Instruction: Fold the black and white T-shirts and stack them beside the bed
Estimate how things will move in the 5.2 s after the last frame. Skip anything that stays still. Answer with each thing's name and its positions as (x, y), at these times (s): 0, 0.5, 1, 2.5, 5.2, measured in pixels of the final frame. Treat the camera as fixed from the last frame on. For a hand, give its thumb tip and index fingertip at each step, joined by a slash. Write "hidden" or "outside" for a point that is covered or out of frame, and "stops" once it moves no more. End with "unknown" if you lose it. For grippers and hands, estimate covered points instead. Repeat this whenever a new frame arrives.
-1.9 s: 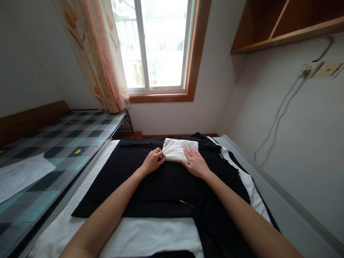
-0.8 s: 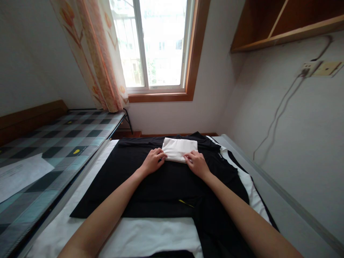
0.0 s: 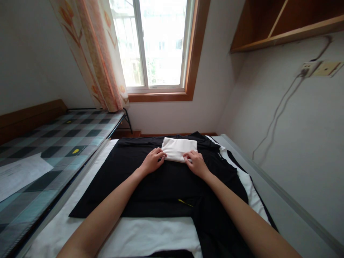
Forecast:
black T-shirt with LIFE print: (163, 181) (163, 181) (163, 179) (154, 177) (152, 175)
left hand: (164, 157)/(167, 158) (151, 149)/(153, 147) (120, 150)/(112, 149) (104, 158)/(98, 160) (100, 160)/(94, 163)
right hand: (185, 158)/(183, 158) (185, 158)/(183, 158) (185, 158)/(183, 158) (198, 149)/(196, 148) unknown

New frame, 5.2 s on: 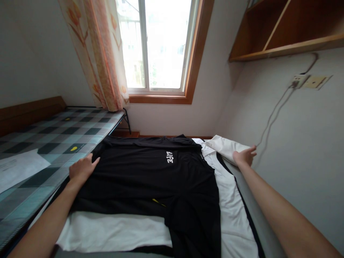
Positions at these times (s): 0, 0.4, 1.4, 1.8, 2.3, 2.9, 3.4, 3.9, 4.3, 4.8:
left hand: (99, 158)/(93, 160) (100, 158)/(92, 160) (100, 158)/(94, 160) (100, 158)/(93, 160) (99, 156)/(94, 152) (123, 167)/(124, 156) (122, 166)/(123, 156) (110, 181)/(113, 164) (99, 212)/(108, 179) (103, 201)/(108, 179)

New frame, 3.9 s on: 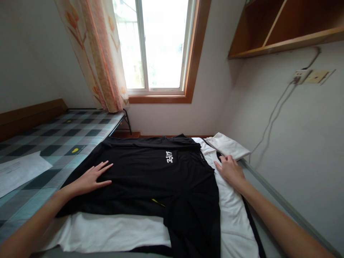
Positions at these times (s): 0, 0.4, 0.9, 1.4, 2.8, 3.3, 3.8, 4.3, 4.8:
black T-shirt with LIFE print: (149, 173) (149, 173) (150, 175) (153, 159) (155, 159) stops
spread white T-shirt: (128, 231) (128, 231) (128, 230) (138, 190) (140, 187) (142, 194) (149, 195) stops
plain black T-shirt: (153, 250) (153, 250) (153, 247) (157, 202) (156, 199) (161, 205) stops
left hand: (110, 182)/(113, 164) (99, 212)/(108, 179) (104, 201)/(108, 179) (117, 176)/(118, 160) (112, 176)/(113, 170) (111, 179)/(109, 181) (132, 174)/(131, 174) (166, 181)/(178, 172) (175, 180)/(181, 180)
right hand: (215, 162)/(219, 160) (211, 165)/(215, 158) (202, 165)/(200, 160) (194, 149)/(193, 147) (206, 155)/(210, 156) (208, 155)/(211, 156) (202, 152)/(201, 150) (198, 158)/(196, 155) (198, 156)/(196, 156)

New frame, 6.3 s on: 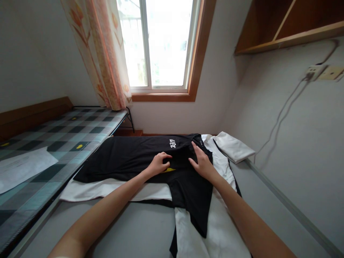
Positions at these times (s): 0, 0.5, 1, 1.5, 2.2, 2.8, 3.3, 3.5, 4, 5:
left hand: (169, 163)/(174, 158) (168, 167)/(174, 158) (165, 163)/(171, 154) (166, 163)/(171, 154) (166, 163)/(171, 155) (167, 157)/(169, 155) (175, 167)/(175, 167) (175, 167)/(174, 167) (175, 170)/(174, 168) (174, 166)/(172, 169)
right hand: (190, 158)/(190, 143) (197, 158)/(197, 157) (195, 157)/(198, 158) (199, 155)/(201, 157) (184, 151)/(186, 149) (181, 147)/(178, 143) (190, 163)/(187, 163) (190, 162)/(187, 162) (200, 160)/(195, 160) (204, 158)/(200, 155)

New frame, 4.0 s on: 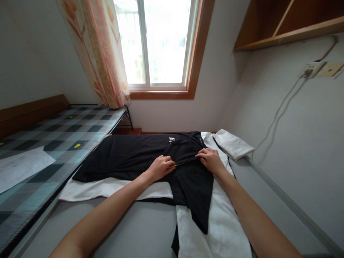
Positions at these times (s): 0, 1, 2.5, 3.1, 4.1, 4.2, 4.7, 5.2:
left hand: (175, 168)/(174, 166) (175, 165)/(172, 167) (167, 158)/(166, 153) (169, 161)/(170, 155) (170, 161)/(170, 153) (169, 161)/(169, 152) (175, 165)/(178, 156) (176, 170)/(178, 164)
right hand: (200, 158)/(195, 158) (204, 156)/(200, 152) (202, 155)/(202, 155) (202, 155)/(202, 155) (200, 155)/(200, 153) (200, 155)/(200, 152) (203, 153)/(200, 152) (194, 158)/(191, 158)

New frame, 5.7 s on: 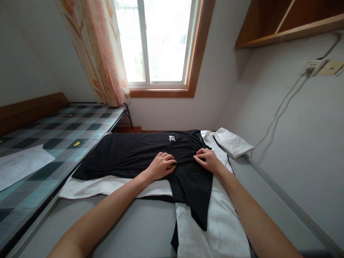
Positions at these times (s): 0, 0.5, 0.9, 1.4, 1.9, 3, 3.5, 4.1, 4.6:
left hand: (176, 168)/(178, 165) (175, 165)/(174, 166) (178, 169)/(168, 167) (178, 170)/(169, 168) (175, 166)/(171, 167) (175, 162)/(172, 161) (175, 161)/(170, 163) (169, 169)/(174, 165) (124, 165)/(133, 164)
right hand: (194, 157)/(194, 161) (198, 156)/(196, 157) (198, 156)/(196, 156) (198, 156)/(196, 156) (197, 156)/(196, 156) (196, 154)/(192, 153) (196, 154)/(193, 155) (204, 156)/(198, 156) (206, 155)/(200, 155)

